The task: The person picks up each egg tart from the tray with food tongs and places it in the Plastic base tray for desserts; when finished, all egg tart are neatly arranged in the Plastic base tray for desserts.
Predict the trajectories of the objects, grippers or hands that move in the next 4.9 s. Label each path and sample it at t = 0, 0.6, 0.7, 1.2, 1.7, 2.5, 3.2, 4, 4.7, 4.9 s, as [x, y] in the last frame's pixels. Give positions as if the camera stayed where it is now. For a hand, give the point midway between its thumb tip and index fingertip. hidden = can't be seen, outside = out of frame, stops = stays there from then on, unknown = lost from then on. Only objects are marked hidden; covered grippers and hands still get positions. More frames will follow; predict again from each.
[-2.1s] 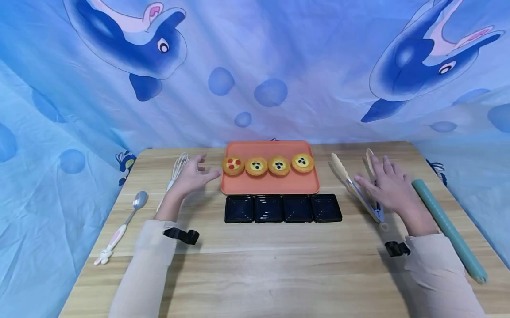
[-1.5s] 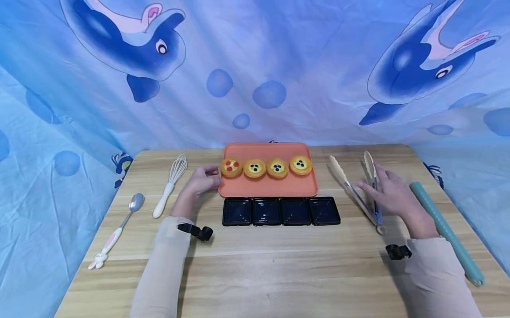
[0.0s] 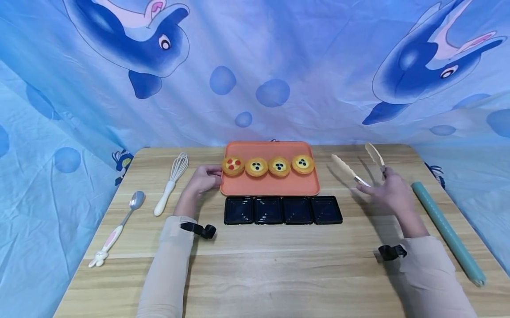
metal food tongs with cream tips: [363, 183] [346, 176] [341, 178] [334, 176] [332, 174] [343, 176] [378, 214] [371, 222] [373, 219] [372, 214]
egg tart with blueberries: [303, 164] [303, 164] [303, 164] [303, 164] [302, 164] [309, 165] [333, 197] [329, 206] stops
right hand: [369, 178] [349, 167] [343, 168] [334, 167] [329, 169] [340, 168] [375, 206] [368, 214] [372, 206] [371, 200]

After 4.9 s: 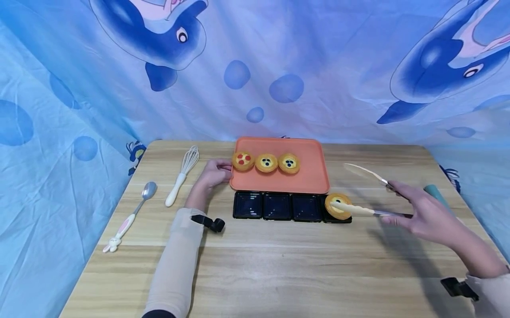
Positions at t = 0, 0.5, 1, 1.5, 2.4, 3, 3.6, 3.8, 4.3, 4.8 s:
metal food tongs with cream tips: [384, 214] [354, 184] [325, 174] [320, 171] [342, 174] [355, 207] [349, 213] [349, 215] [352, 214] [340, 192]
egg tart with blueberries: [289, 164] [289, 164] [289, 164] [289, 163] [304, 161] [311, 195] [307, 204] stops
right hand: [383, 200] [353, 171] [322, 163] [316, 164] [338, 167] [349, 199] [343, 205] [343, 206] [346, 202] [337, 179]

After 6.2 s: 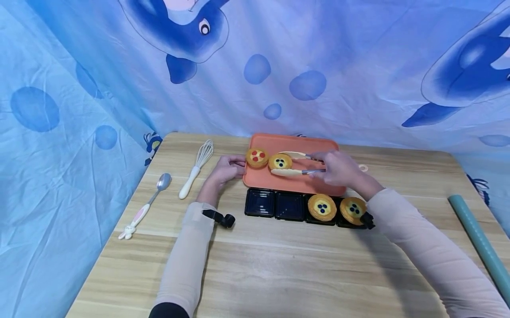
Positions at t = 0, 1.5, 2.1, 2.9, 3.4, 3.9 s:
metal food tongs with cream tips: [310, 172] [336, 202] [330, 206] [330, 213] [335, 199] [307, 169]
egg tart with blueberries: [280, 163] [296, 196] [292, 201] stops
right hand: [306, 166] [330, 197] [325, 199] [324, 199] [325, 187] [299, 158]

